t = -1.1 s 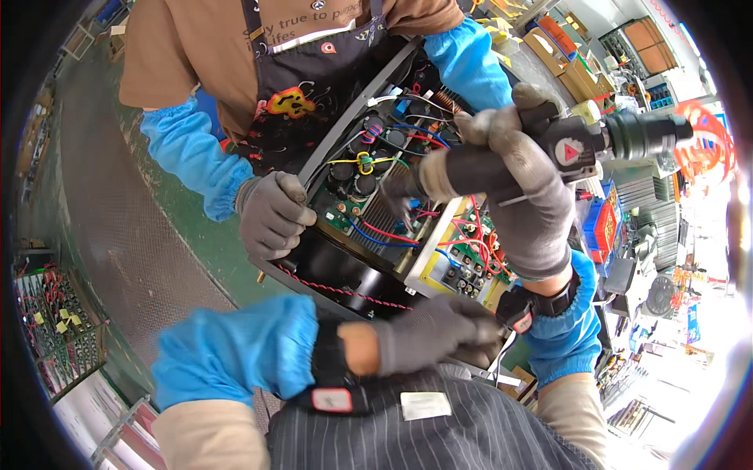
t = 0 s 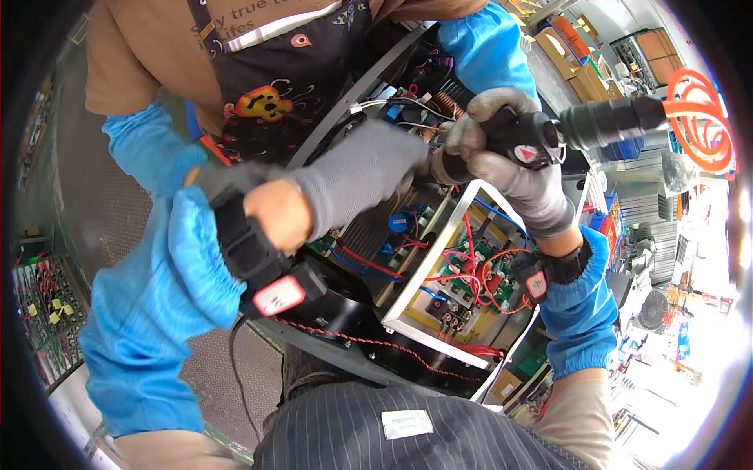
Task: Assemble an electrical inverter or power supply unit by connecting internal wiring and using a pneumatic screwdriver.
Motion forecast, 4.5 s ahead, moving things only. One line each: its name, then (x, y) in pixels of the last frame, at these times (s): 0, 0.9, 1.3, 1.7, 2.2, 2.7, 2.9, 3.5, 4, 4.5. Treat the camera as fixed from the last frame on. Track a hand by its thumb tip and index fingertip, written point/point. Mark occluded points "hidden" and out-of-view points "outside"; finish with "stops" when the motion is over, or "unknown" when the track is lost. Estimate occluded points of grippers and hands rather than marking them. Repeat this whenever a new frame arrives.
black pneumatic screwdriver: (518, 143) (506, 130) (503, 132) (499, 129) (504, 123) (510, 120) (504, 118) (493, 167) (481, 236) (498, 120)
left hand: (422, 152)/(414, 158) (422, 162)/(420, 158) (420, 168)/(417, 168) (420, 167)/(419, 166) (425, 182)/(418, 173) (432, 172)/(420, 154) (429, 174)/(419, 156) (445, 177)/(438, 156) (438, 188)/(427, 156) (401, 188)/(415, 177)
right hand: (478, 168)/(478, 105) (473, 143)/(468, 91) (468, 143)/(464, 91) (466, 144)/(459, 91) (485, 139)/(465, 87) (501, 109)/(481, 77) (482, 120)/(467, 83) (441, 189)/(439, 139) (438, 230)/(436, 203) (507, 100)/(483, 75)

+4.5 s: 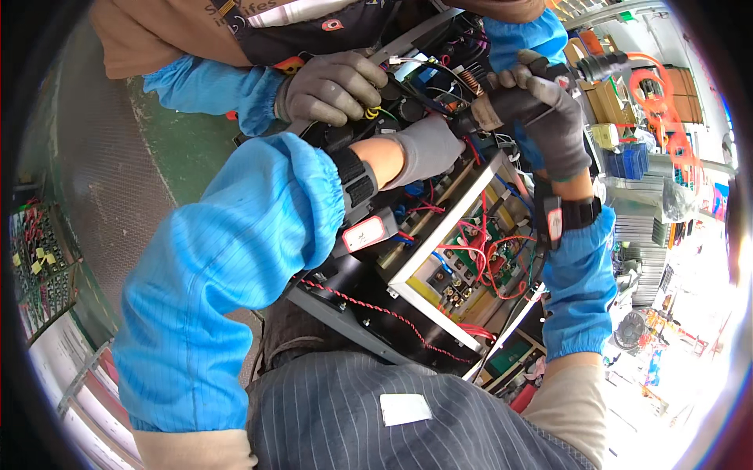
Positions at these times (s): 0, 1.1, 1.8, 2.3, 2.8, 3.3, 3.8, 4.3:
black pneumatic screwdriver: (524, 100) (529, 102) (525, 101) (527, 99) (531, 87) (606, 99) (690, 236) (609, 344)
left hand: (408, 155)/(424, 147) (455, 148)/(442, 158) (452, 153)/(445, 164) (453, 148)/(440, 159) (463, 150)/(452, 164) (475, 160)/(463, 174) (425, 170)/(423, 192) (241, 357)/(250, 357)
right hand: (536, 82)/(515, 55) (494, 92)/(491, 60) (489, 90)/(486, 60) (484, 92)/(485, 58) (496, 77)/(495, 48) (574, 66)/(576, 41) (706, 224)/(698, 185) (623, 339)/(621, 324)

